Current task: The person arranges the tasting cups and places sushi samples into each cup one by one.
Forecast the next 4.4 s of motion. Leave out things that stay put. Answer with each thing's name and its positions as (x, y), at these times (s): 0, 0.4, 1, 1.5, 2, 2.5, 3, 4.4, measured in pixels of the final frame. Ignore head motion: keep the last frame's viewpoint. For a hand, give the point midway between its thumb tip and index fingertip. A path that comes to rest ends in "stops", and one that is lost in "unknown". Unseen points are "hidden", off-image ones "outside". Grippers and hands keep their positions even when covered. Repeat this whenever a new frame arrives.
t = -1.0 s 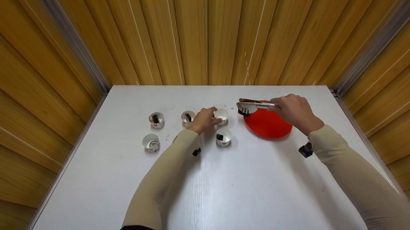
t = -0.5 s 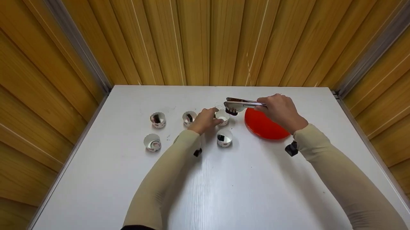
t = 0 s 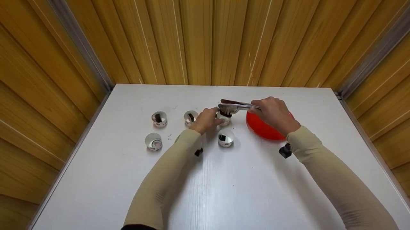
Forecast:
metal serving tongs: (240, 106) (239, 107) (242, 106) (247, 106) (258, 108) (269, 111) (278, 114) (293, 127)
left hand: (225, 119) (227, 119) (227, 120) (226, 119) (226, 119) (226, 119) (226, 119) (220, 106)
right hand: (253, 112) (253, 114) (255, 112) (259, 113) (273, 116) (284, 118) (292, 122) (303, 140)

